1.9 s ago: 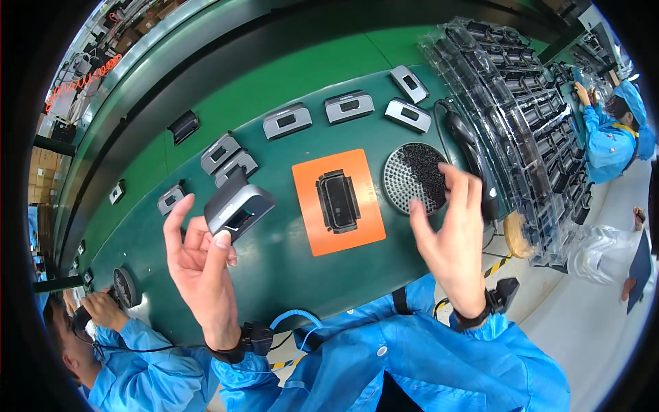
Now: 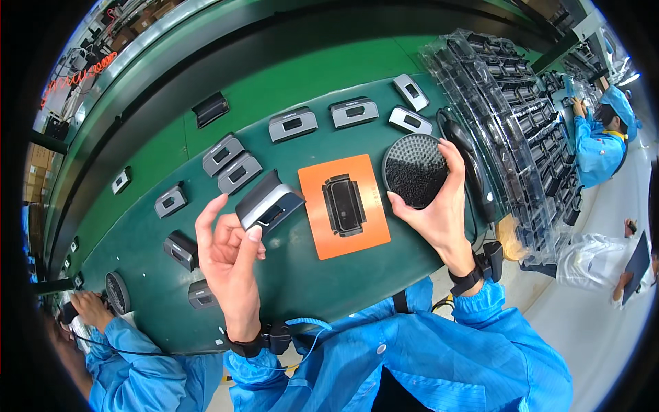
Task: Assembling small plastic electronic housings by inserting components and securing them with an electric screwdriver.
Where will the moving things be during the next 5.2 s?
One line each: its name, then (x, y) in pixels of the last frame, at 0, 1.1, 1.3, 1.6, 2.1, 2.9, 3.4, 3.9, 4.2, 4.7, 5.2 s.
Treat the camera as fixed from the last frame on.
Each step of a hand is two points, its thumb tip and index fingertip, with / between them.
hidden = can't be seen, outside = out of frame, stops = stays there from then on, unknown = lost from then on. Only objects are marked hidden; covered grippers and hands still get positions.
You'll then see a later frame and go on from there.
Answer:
gray and black plastic housing: (270, 204) (271, 211) (303, 209) (351, 208) (361, 235) (337, 201) (333, 215) stops
round perforated screw tray: (416, 170) (408, 186) (418, 188) stops
black electric screwdriver: (470, 165) (470, 165) (470, 165) (470, 165) (470, 165) (470, 165) (470, 165) (470, 165) (468, 152) (438, 144) (405, 141)
left hand: (258, 230)/(225, 196) (260, 236)/(228, 199) (293, 235)/(266, 197) (322, 230)/(331, 196) (330, 234)/(335, 223) (341, 207)/(325, 166) (339, 286)/(327, 237) (337, 280)/(336, 235) (345, 275)/(338, 234) (341, 279)/(337, 234) (335, 277)/(333, 236)
right hand: (396, 199)/(441, 146) (405, 215)/(429, 146) (433, 221)/(416, 161) (452, 181)/(449, 146) (390, 261)/(381, 244) (360, 261)/(351, 226) (382, 275)/(363, 250) (462, 177)/(483, 160) (472, 167)/(484, 152) (518, 118)/(477, 88) (469, 117)/(442, 115)

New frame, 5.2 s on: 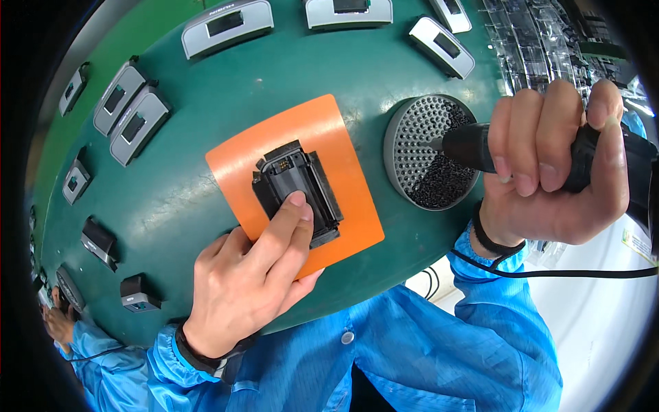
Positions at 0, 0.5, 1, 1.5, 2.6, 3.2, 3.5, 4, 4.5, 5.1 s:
black electric screwdriver: (556, 154) (554, 180) (560, 227) (223, 261) (324, 397) (575, 159) (547, 162) (527, 248) (156, 350) (136, 357)
left hand: (299, 267)/(298, 218) (303, 265)/(302, 217) (308, 265)/(310, 216) (304, 263)/(314, 215) (308, 264)/(315, 220) (292, 254)/(301, 198) (292, 255)/(301, 198) (306, 251)/(315, 196) (306, 247)/(310, 208) (307, 243)/(311, 206)
right hand: (618, 143)/(594, 111) (607, 149)/(587, 127) unknown

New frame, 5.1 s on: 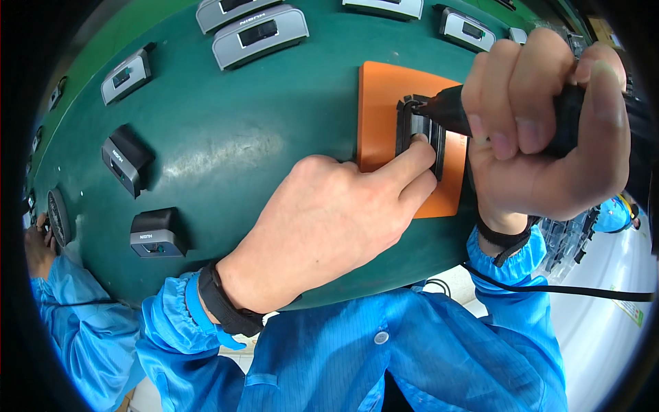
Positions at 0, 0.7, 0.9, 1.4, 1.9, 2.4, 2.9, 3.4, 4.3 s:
black electric screwdriver: (541, 118) (591, 165) (587, 163) (587, 164) (580, 192) (546, 198) (570, 188) (572, 189) (567, 192)
left hand: (377, 214)/(398, 176) (371, 222)/(395, 168) (371, 221)/(394, 167) (374, 222)/(393, 168) (374, 221)/(400, 166) (376, 222)/(402, 166) (400, 190)/(408, 160) stops
right hand: (615, 98)/(581, 73) (626, 163)/(610, 144) (621, 161)/(605, 142) (620, 158)/(607, 143) (647, 208)/(636, 189) (621, 208)/(605, 181) (641, 188)/(630, 170) (645, 196)/(633, 177) (642, 197)/(631, 177)

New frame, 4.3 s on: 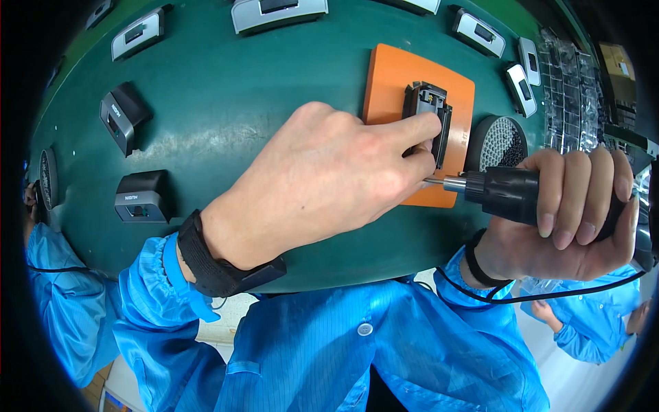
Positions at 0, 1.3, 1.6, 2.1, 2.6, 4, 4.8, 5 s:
black electric screwdriver: (556, 200) (557, 210) (543, 192) (526, 189) (607, 259) (591, 282) (578, 169) (575, 167)
silver-faced plastic housing: hidden hidden hidden hidden outside (87, 143) (82, 146) (82, 146)
left hand: (392, 175)/(400, 152) (382, 197)/(400, 155) (378, 202)/(399, 152) (381, 199)/(397, 149) (483, 154)/(502, 89) (84, 159)/(81, 156) (372, 223)/(378, 144) (371, 221)/(379, 142)
right hand: (631, 214)/(622, 193) (640, 239)/(634, 212) (634, 199)/(622, 181) (604, 202)/(584, 178) (628, 244)/(620, 229) (615, 280)/(612, 269) (618, 170)/(604, 146) (615, 168)/(602, 143)

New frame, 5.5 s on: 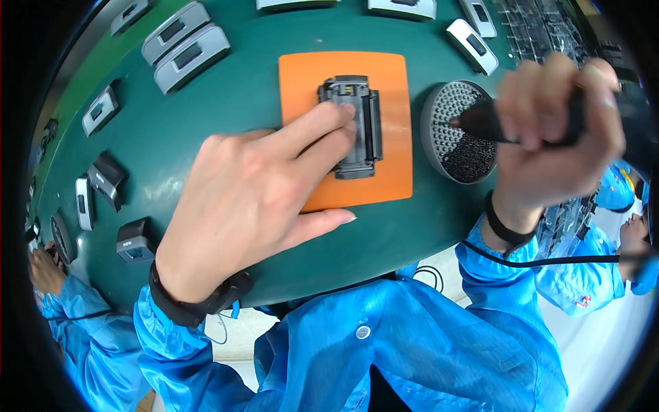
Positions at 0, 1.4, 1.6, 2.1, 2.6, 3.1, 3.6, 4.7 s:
gray and black plastic housing: (350, 124) (350, 124) (350, 124) (374, 118) (264, 40) (168, 2) outside outside
black electric screwdriver: (551, 122) (417, 121) (443, 126) (602, 159) (582, 134) (579, 131) (579, 144) (586, 141)
silver-faced plastic housing: (131, 14) (131, 14) (131, 14) (131, 14) (131, 14) (131, 14) outside (372, 123)
left hand: (329, 213)/(330, 140) (347, 186)/(348, 118) (358, 188)/(350, 126) (326, 155)/(340, 140) (224, 14)/(241, 32) (139, 2)/(126, 10) outside (301, 138)/(323, 116)
right hand: (609, 104)/(580, 87) (576, 48)/(453, 21) (552, 39)/(449, 39) unknown

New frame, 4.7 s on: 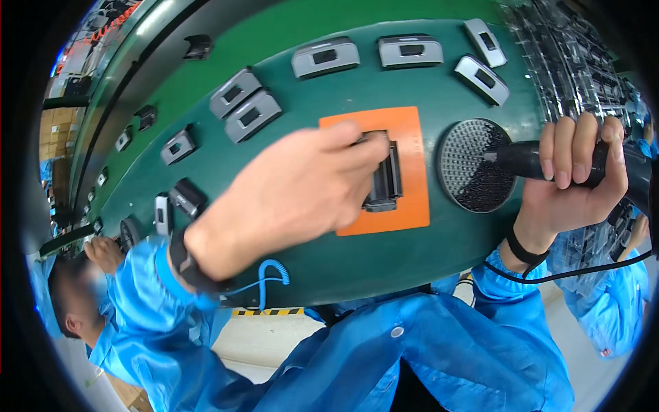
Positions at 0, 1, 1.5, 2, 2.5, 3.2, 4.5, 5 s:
black electric screwdriver: (577, 165) (528, 137) (492, 109) (436, 110) (405, 116) (536, 125) (424, 204) (415, 204)
left hand: (331, 180)/(348, 163) (368, 238)/(366, 187) (369, 237)/(372, 197) (371, 235)/(372, 196) (373, 234)/(372, 196) (366, 241)/(368, 189) (370, 232)/(376, 184) (372, 231)/(376, 186)
right hand: (619, 152)/(607, 140) (569, 106)/(534, 98) (580, 62)/(516, 31) (512, 57)/(429, 48) (437, 55)/(396, 84) (592, 97)/(542, 70) (505, 206)/(428, 174) (476, 219)/(427, 186)

